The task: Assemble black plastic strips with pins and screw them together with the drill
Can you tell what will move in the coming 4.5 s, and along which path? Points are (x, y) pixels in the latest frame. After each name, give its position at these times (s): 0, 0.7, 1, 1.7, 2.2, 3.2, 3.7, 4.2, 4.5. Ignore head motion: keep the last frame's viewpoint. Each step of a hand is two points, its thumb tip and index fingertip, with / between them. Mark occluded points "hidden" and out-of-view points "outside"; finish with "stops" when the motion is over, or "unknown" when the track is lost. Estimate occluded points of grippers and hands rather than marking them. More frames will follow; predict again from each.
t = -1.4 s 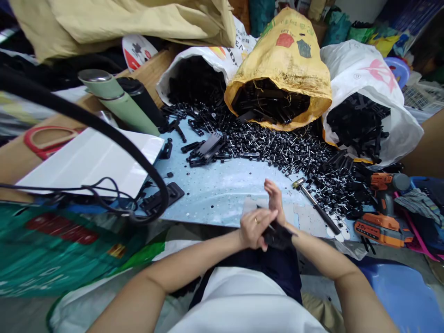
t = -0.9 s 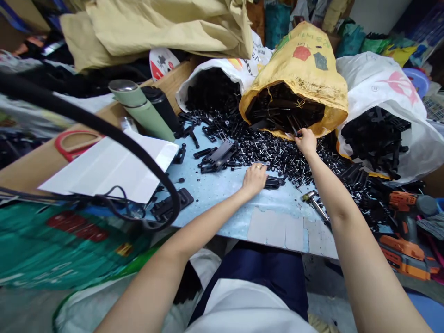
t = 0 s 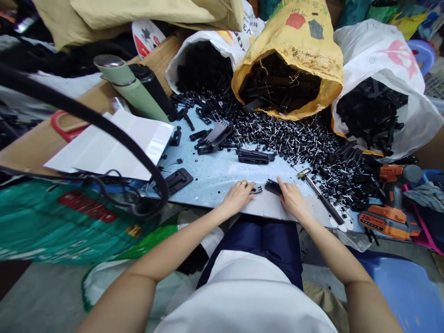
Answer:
wide black plastic channel strip: (274, 188) (276, 195) (275, 189) (274, 198) (277, 197) (268, 201) (277, 204) stops
short black plastic link: (255, 191) (261, 188) (266, 190) (261, 186) (263, 210) stops
long forked black plastic strip: hidden hidden hidden hidden (350, 144) (291, 208) (294, 214) stops
long forked black plastic strip: hidden hidden hidden hidden (328, 154) (291, 167) stops
left hand: (250, 194)/(253, 189) (264, 189)/(268, 180) (266, 194)/(271, 183) (263, 195)/(270, 182) (268, 196)/(276, 194) (280, 214)/(272, 203) (295, 172)/(295, 176) (264, 186)/(261, 189) (263, 191)/(259, 196)
right hand: (282, 194)/(276, 182) (275, 186)/(271, 172) (274, 196)/(269, 180) (298, 171)/(298, 162) (342, 154)/(334, 154) (285, 208)/(286, 207) (304, 206)/(303, 203) (313, 186)/(309, 184) (300, 193)/(297, 192)

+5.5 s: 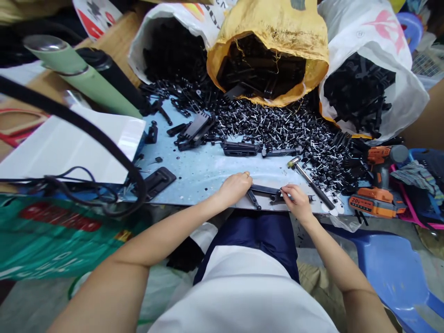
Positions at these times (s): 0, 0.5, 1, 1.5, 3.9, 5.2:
wide black plastic channel strip: (265, 191) (265, 192) (263, 193) (264, 195) (243, 157) (243, 157)
wide black plastic channel strip: hidden hidden hidden hidden (272, 106) (263, 179)
left hand: (249, 182)/(247, 185) (246, 188)/(252, 186) (247, 191)/(253, 185) (253, 207)/(246, 214) unknown
right hand: (282, 192)/(278, 192) (281, 196)/(275, 193) (280, 208)/(279, 192) (241, 208)/(240, 192) (269, 105)/(268, 110) (260, 182)/(255, 167)

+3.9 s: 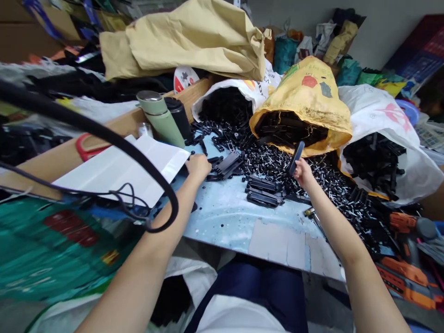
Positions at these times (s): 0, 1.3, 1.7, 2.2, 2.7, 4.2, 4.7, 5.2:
long forked black plastic strip: (298, 199) (298, 199) (298, 199) (296, 199) (285, 258) (305, 261) stops
wide black plastic channel strip: (296, 159) (283, 231) (281, 233) (275, 243) (260, 239) (283, 240) stops
short black plastic link: hidden (274, 231) (276, 234) hidden hidden (271, 251) stops
right hand: (295, 158)/(292, 161) (281, 234)/(275, 214) (278, 240)/(277, 217) (303, 198)/(299, 195) (288, 263)/(290, 256) (322, 207)/(320, 201) (311, 213)/(311, 211) (301, 245)/(305, 246)

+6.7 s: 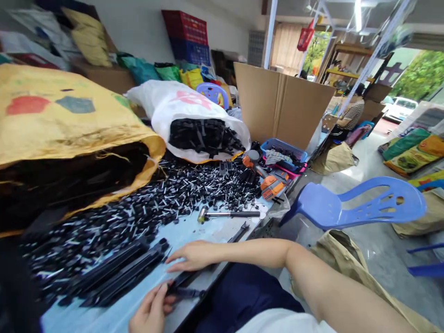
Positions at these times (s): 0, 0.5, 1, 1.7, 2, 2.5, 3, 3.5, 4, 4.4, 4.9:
long forked black plastic strip: (237, 237) (237, 237) (237, 237) (237, 237) (237, 237) (222, 246) (216, 246) (207, 262) hidden hidden hidden
wide black plastic channel strip: (189, 275) (190, 274) (184, 289) (187, 268) (182, 269) (191, 268) (188, 270) (171, 294) (185, 298) (133, 273) (131, 277)
short black plastic link: (187, 292) hidden hidden (180, 292) (176, 295) hidden hidden hidden hidden hidden hidden
right hand: (164, 276)/(163, 268) (156, 318)/(142, 315) (168, 305)/(135, 318) (172, 286)/(149, 294) (167, 243)/(167, 237) (212, 257)/(225, 239) (198, 275)/(187, 258) (205, 276)/(216, 249) (154, 295)/(150, 295) (101, 201)/(100, 197) (66, 197)/(70, 192)

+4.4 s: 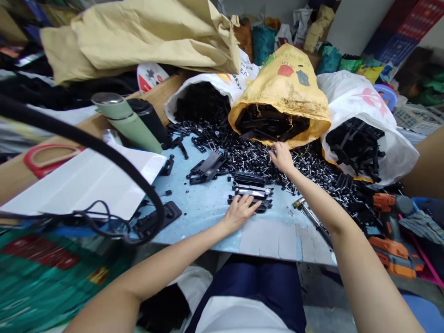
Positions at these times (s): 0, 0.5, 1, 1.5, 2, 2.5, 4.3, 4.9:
wide black plastic channel strip: hidden (255, 133) (272, 233) (277, 232) (284, 229) (284, 232) (273, 238) (261, 238)
short black plastic link: hidden hidden (195, 152) (262, 224) (275, 232) (280, 233) (256, 245) hidden
long forked black plastic strip: hidden hidden hidden hidden hidden hidden (341, 165) (292, 251)
left hand: (255, 214)/(261, 204) (188, 145)/(180, 141) (203, 151)/(200, 149) (264, 225)/(266, 216) (272, 234)/(276, 222) (275, 233)/(280, 219) (261, 241)/(268, 232) (269, 240)/(273, 234)
right hand: (269, 151)/(269, 149) (261, 138)/(262, 136) (276, 240)/(278, 227) (276, 220)/(269, 208) (279, 235)/(273, 217) (281, 237)/(278, 214) (341, 179)/(350, 174) (294, 253)/(300, 245)

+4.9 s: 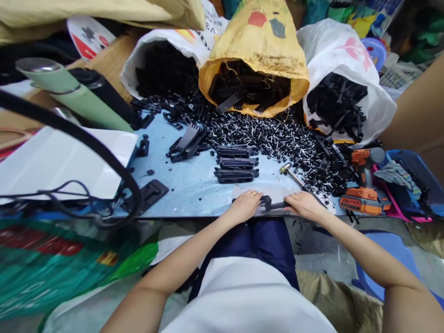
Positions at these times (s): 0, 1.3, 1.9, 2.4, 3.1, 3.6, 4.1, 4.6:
wide black plastic channel strip: (251, 200) (259, 201) (259, 201) (259, 202) (262, 203) (257, 199) stops
long forked black plastic strip: (279, 205) (280, 211) (286, 209) (286, 209) (281, 208) (282, 203) (290, 201) (280, 208)
left hand: (259, 201)/(263, 197) (274, 155)/(275, 155) (233, 189)/(237, 187) (238, 197)/(246, 196) (263, 212)/(262, 203) (271, 209)/(268, 197) (250, 210)/(245, 215) (261, 208)/(260, 202)
right hand: (282, 208)/(288, 203) (287, 206)/(289, 201) (292, 151)/(290, 150) (278, 199)/(275, 200) (275, 212)/(271, 202) (278, 208)/(271, 197) (243, 204)/(234, 194) (264, 211)/(263, 193)

